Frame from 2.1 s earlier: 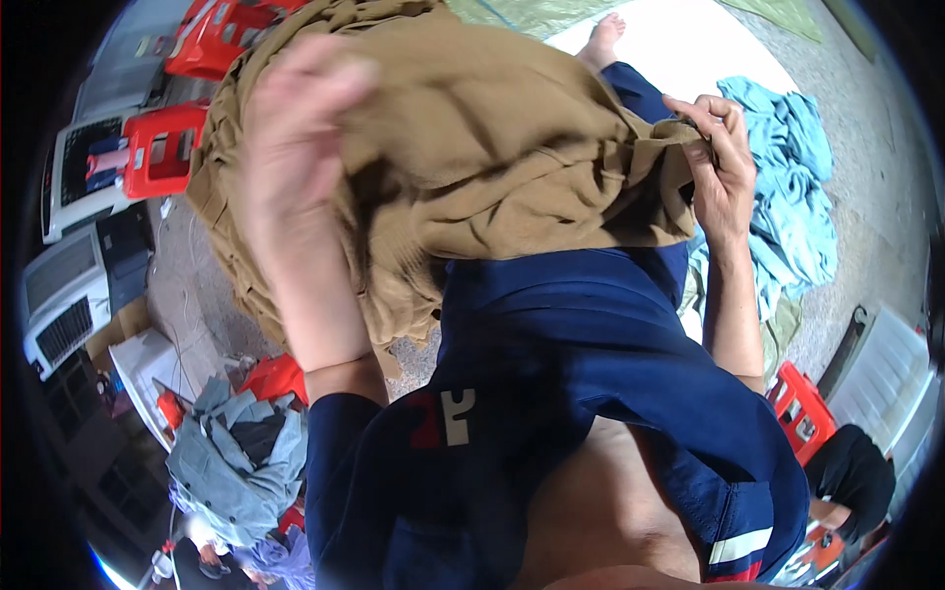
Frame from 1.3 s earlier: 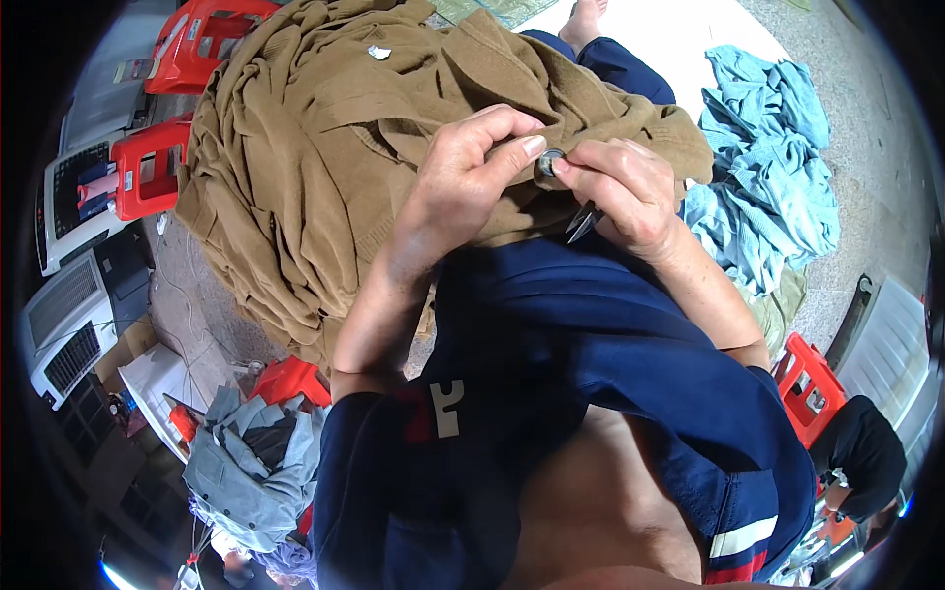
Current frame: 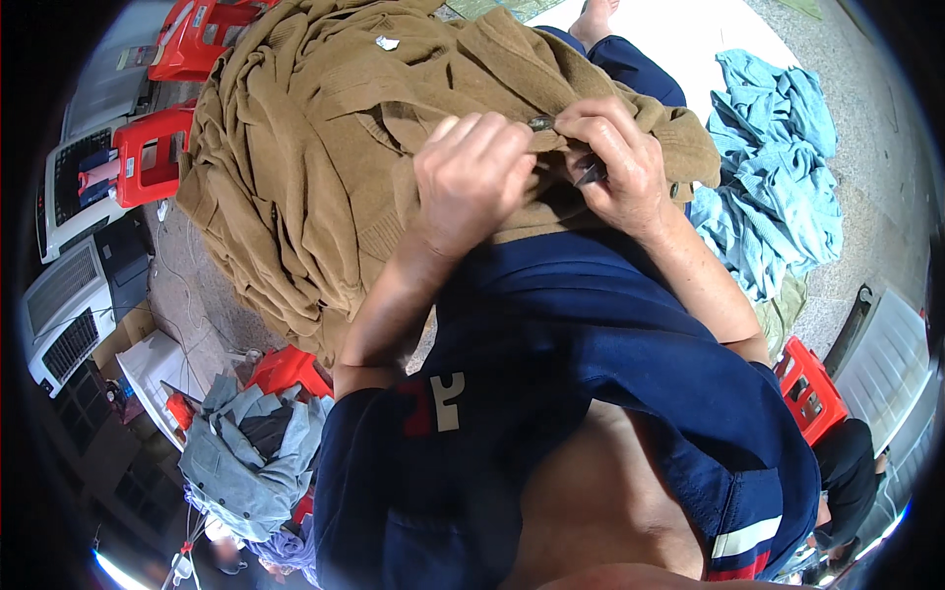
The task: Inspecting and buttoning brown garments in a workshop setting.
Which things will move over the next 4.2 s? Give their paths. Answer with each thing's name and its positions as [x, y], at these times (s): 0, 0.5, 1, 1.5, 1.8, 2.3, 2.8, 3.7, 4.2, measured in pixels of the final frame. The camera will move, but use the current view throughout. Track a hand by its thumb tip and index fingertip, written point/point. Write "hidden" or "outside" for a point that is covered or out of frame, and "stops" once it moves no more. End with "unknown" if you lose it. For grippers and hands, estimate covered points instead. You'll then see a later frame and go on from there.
brown buttoned cardigan: [539, 133] [549, 153] [548, 155] [528, 138] [528, 139] [534, 131] [539, 131] stops
black thread snips: [589, 171] [674, 157] [642, 167] [586, 186] [595, 161] [606, 156] [605, 159] [594, 148] [575, 148]
left hand: [525, 142]/[514, 144] [484, 200]/[469, 196] [521, 169]/[511, 154] [547, 181]/[543, 143] [551, 171]/[532, 143] [557, 171]/[531, 151] [540, 161]/[533, 143] [521, 161]/[535, 134] [520, 162]/[538, 135]
right hand: [576, 152]/[567, 128] [660, 158]/[652, 138] [618, 182]/[628, 171] [543, 166]/[561, 120] [542, 163]/[563, 138] [566, 151]/[589, 142] [565, 158]/[589, 151] [593, 160]/[605, 134] [576, 163]/[586, 143]

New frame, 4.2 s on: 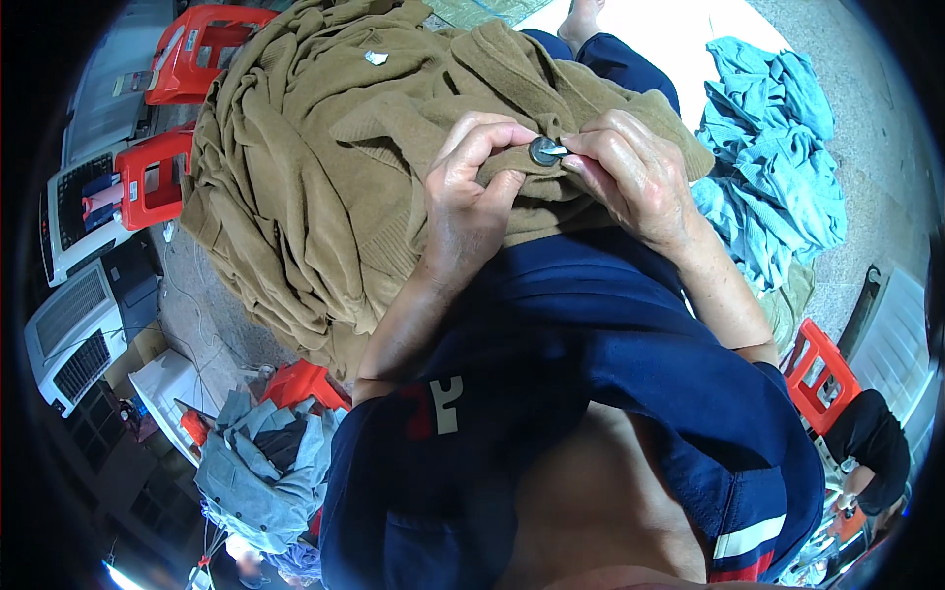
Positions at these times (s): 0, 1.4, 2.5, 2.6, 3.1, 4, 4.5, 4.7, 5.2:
brown buttoned cardigan: [532, 133] [535, 156] [512, 143] [508, 149] [518, 166] [522, 169] [517, 160] stops
black thread snips: [565, 149] [764, 141] [568, 221] [560, 180] [558, 168] [595, 188] [591, 180] [582, 174] [511, 153]
left hand: [513, 167]/[527, 139] [428, 200]/[415, 196] [498, 160]/[502, 131] [501, 165]/[502, 128] [513, 157]/[504, 120] [459, 116]/[443, 82] [422, 109]/[410, 82] [419, 113]/[406, 86] [481, 135]/[470, 97]
right hand: [567, 164]/[576, 144] [732, 111]/[739, 104] [536, 177]/[534, 166] [540, 194]/[529, 152] [570, 178]/[559, 141] [563, 221]/[578, 165] [587, 190]/[573, 162] [570, 189]/[560, 160] [517, 156]/[501, 131]

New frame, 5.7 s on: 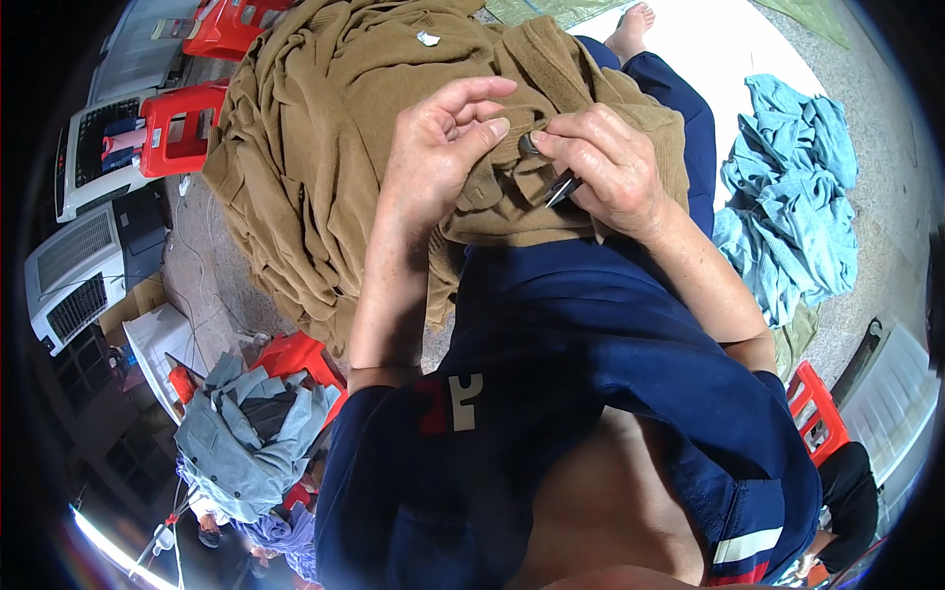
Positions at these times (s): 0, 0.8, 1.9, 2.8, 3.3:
brown buttoned cardigan: [539, 155] [541, 159] [555, 162] [549, 163] [564, 155]
black thread snips: [563, 189] [556, 184] [599, 143] [646, 179] [614, 239]
left hand: [505, 128]/[509, 86] [530, 152]/[526, 92] [539, 160]/[534, 146] [444, 180]/[428, 174] [588, 141]/[591, 131]
right hand: [555, 150]/[547, 139] [553, 145]/[548, 139] [571, 143]/[580, 131] [639, 194]/[634, 170] [594, 185]/[598, 171]

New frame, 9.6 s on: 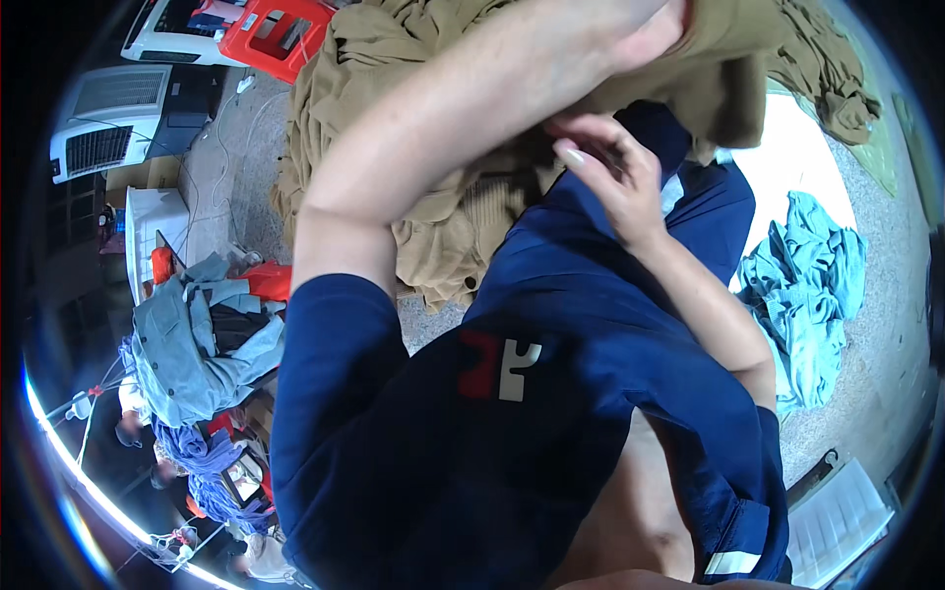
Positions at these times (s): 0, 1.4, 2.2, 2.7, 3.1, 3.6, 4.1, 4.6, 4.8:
brown buttoned cardigan: [642, 81] [637, 169] [671, 193] [633, 143] [667, 131] [623, 194] [608, 183] [621, 170] [624, 182]
black thread snips: hidden [739, 297] [731, 313] [731, 287] [730, 255] [722, 192] [719, 184] [749, 178] [688, 241]
left hand: outside [429, 91]/[449, 84] [406, 125]/[414, 96] [398, 83]/[411, 52] unknown
right hand: [562, 157]/[558, 126] [722, 305]/[744, 281] [723, 302]/[742, 298] [830, 339]/[841, 334] unknown

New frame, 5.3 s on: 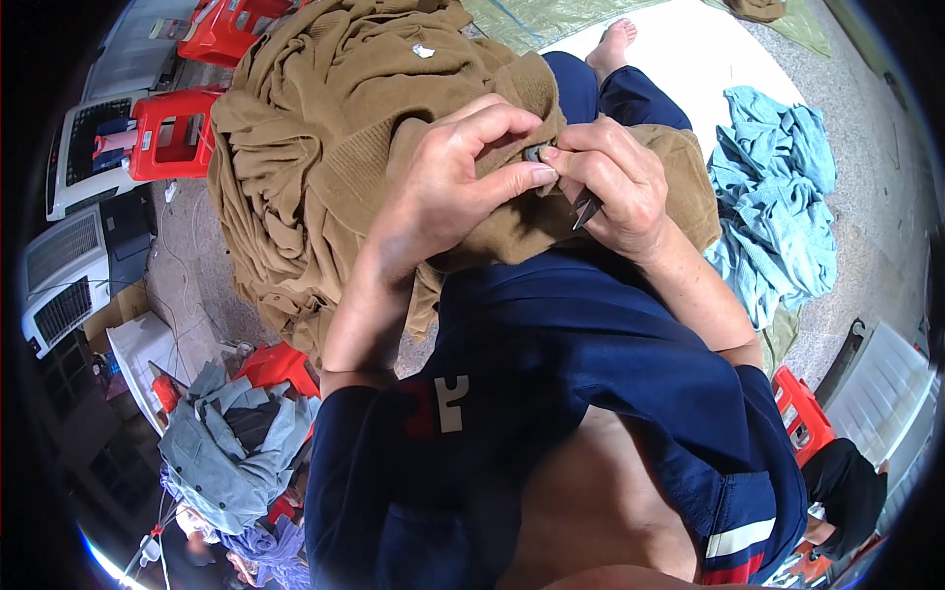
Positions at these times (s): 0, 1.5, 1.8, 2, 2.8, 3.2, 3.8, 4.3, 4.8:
brown buttoned cardigan: [532, 192] [544, 184] [543, 187] [543, 188] [534, 183] [527, 184] [532, 199] [535, 188] [563, 183]
black thread snips: [586, 208] [614, 140] [570, 140] [567, 147] [631, 135] [625, 146] [596, 258] [595, 174] [657, 165]
left hand: [545, 164]/[539, 133] [525, 160]/[530, 137] [523, 159]/[528, 138] [522, 158]/[526, 137] [443, 136]/[445, 115] [383, 172]/[383, 166] [547, 157]/[551, 142] [561, 156]/[545, 122] [587, 139]/[568, 103]
right hand: [556, 165]/[564, 157] [599, 146]/[606, 115] [574, 155]/[598, 128] [571, 161]/[599, 140] [598, 155]/[598, 136] [608, 148]/[607, 133] [573, 192]/[575, 178] [566, 150]/[569, 123] [610, 134]/[618, 115]

